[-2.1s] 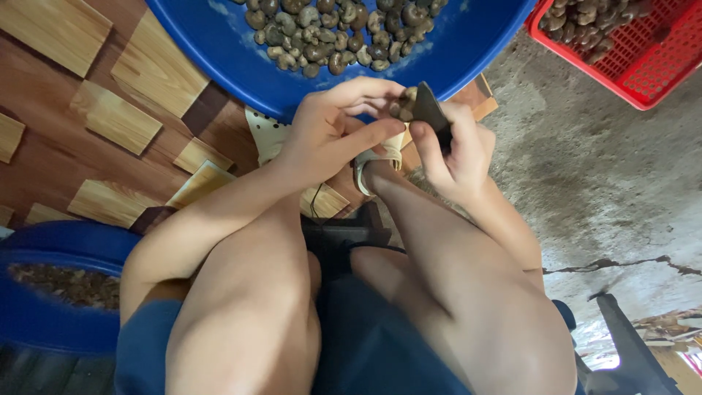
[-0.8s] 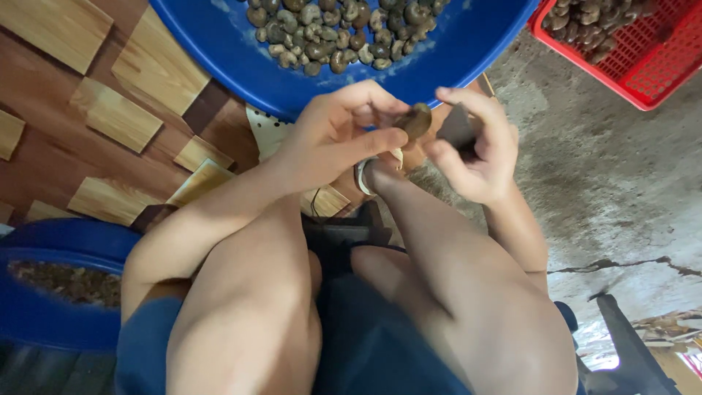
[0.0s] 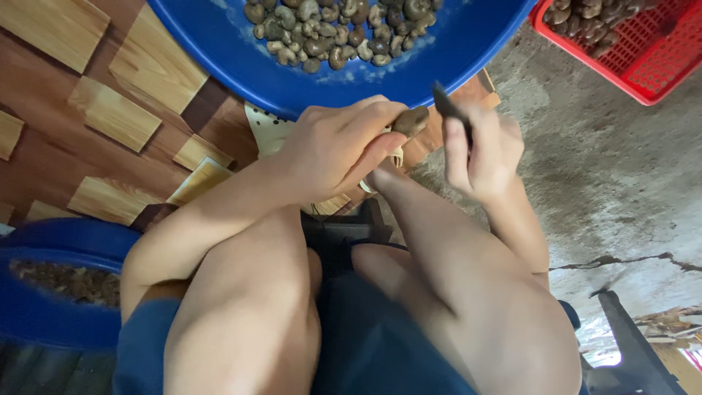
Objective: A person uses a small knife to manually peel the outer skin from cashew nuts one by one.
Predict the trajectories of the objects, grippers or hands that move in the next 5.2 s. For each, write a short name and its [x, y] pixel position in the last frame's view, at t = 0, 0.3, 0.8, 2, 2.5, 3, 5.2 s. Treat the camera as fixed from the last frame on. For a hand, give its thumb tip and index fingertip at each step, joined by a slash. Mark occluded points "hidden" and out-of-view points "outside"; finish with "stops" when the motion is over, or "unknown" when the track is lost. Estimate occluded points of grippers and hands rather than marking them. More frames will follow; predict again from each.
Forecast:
small dark-bladed knife: [454, 113] [445, 132] [460, 110] [435, 128] [444, 123] [441, 131] [503, 53]
left hand: [400, 138]/[411, 117] [399, 142]/[412, 116] [384, 123]/[407, 133] [398, 138]/[401, 109] [400, 145]/[402, 122] [403, 134]/[389, 118] [284, 24]/outside
right hand: [450, 126]/[443, 119] [446, 134]/[439, 129] [458, 120]/[453, 109] [443, 131]/[439, 126] [452, 125]/[445, 120] [450, 128]/[443, 122] [504, 62]/[495, 52]

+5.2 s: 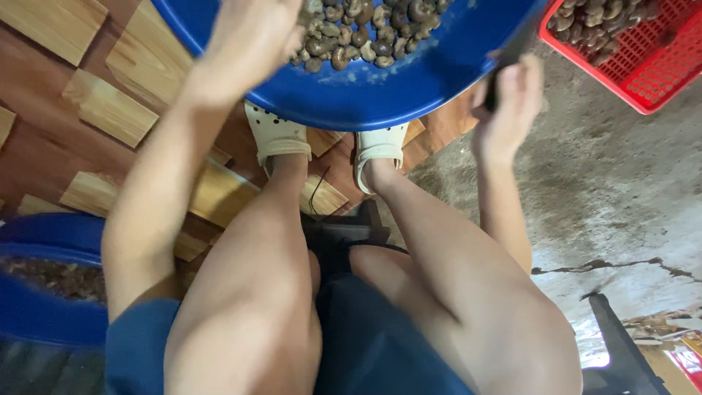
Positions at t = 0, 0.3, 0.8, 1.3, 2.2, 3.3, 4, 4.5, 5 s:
small dark-bladed knife: [509, 57] [420, 85] [431, 106] [441, 109] [448, 116] [453, 111] [442, 125] [455, 95] [463, 115]
brown cashew nut: hidden [388, 69] [397, 69] [402, 87] [411, 107] [409, 113] [410, 105] [413, 107] [418, 122]
left hand: [287, 19]/outside [382, 91]/[388, 52] [390, 97]/[387, 68] [390, 109]/[388, 83] [392, 114]/[404, 100] [386, 112]/[392, 115] [397, 122]/[396, 105] [390, 128]/[406, 111] [401, 144]/[406, 98]
right hand: [510, 66]/[501, 55] [423, 101]/[426, 79] [440, 116]/[432, 97] [450, 118]/[441, 97] [457, 125]/[450, 111] [458, 120]/[453, 107] [451, 139]/[444, 125] [459, 111]/[451, 106] [415, 147]/[448, 107]

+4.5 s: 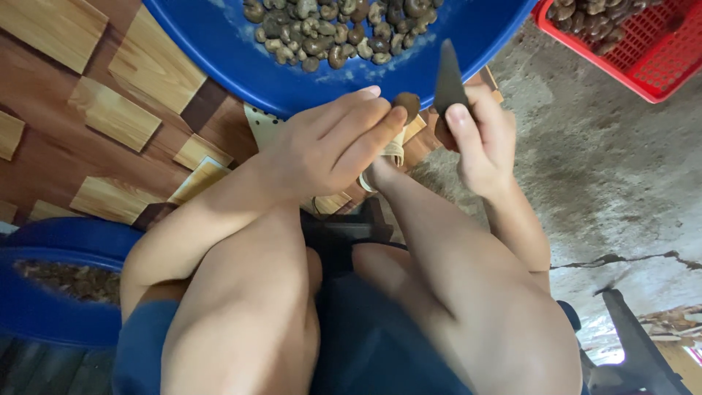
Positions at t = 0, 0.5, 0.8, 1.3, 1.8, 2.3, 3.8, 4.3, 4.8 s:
small dark-bladed knife: [451, 92] [459, 112] [447, 119] [431, 118] [443, 125] [434, 137] [442, 135] [447, 122] [431, 125]
brown cashew nut: [406, 106] [412, 121] [407, 114] [404, 98] [401, 97] [402, 110] [413, 133] [411, 140] [402, 107]
left hand: [384, 128]/[397, 111] [395, 144]/[398, 98] [390, 120]/[406, 89] [392, 126]/[394, 89] [389, 122]/[395, 93] [383, 122]/[400, 100] [398, 142]/[417, 128] [405, 155]/[416, 134] [399, 135]/[406, 115]
right hand: [456, 108]/[447, 103] [411, 146]/[444, 105] [413, 135]/[440, 105] [442, 127]/[436, 115] [450, 136]/[437, 116] [435, 129]/[429, 125] [410, 147]/[415, 110] [424, 140]/[422, 120] [432, 116]/[432, 112]

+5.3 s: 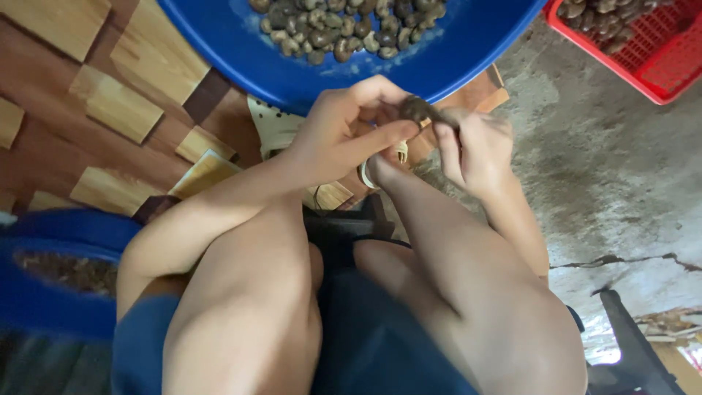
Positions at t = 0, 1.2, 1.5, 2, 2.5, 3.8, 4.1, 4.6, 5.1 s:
small dark-bladed knife: [443, 118] [608, 11] [582, 18] [452, 54] [432, 85] [461, 72] [459, 89] [462, 111] [451, 130]
brown cashew nut: hidden hidden hidden hidden [401, 74] [412, 85] [417, 110] [423, 119] [414, 96]
right hand: [444, 117]/[443, 113] [590, 17]/[598, 8] [558, 28]/[565, 23] [431, 68]/[441, 49] [442, 96]/[436, 85] [463, 92]/[456, 83] [461, 101]/[457, 94] [434, 136]/[449, 103] [440, 127]/[447, 119]

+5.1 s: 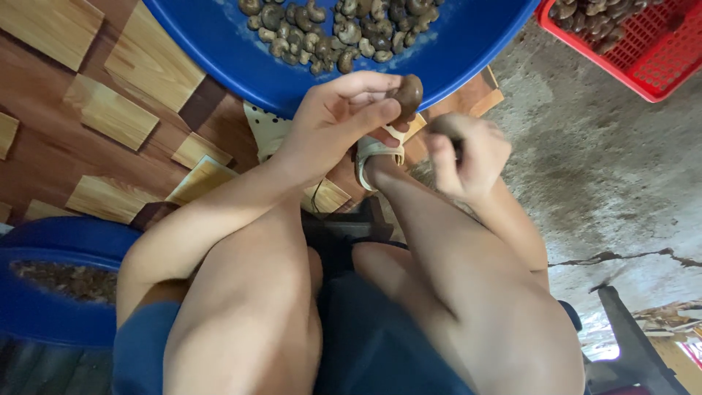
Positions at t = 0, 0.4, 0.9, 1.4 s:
brown cashew nut: [407, 99] [410, 111] [417, 117] [405, 115]
left hand: [392, 116]/[405, 87] [398, 132]/[410, 103] [398, 129]/[419, 98] [392, 131]/[420, 100]
right hand: [434, 129]/[441, 121] [437, 121]/[434, 113] [414, 131]/[436, 92] [442, 125]/[434, 117]

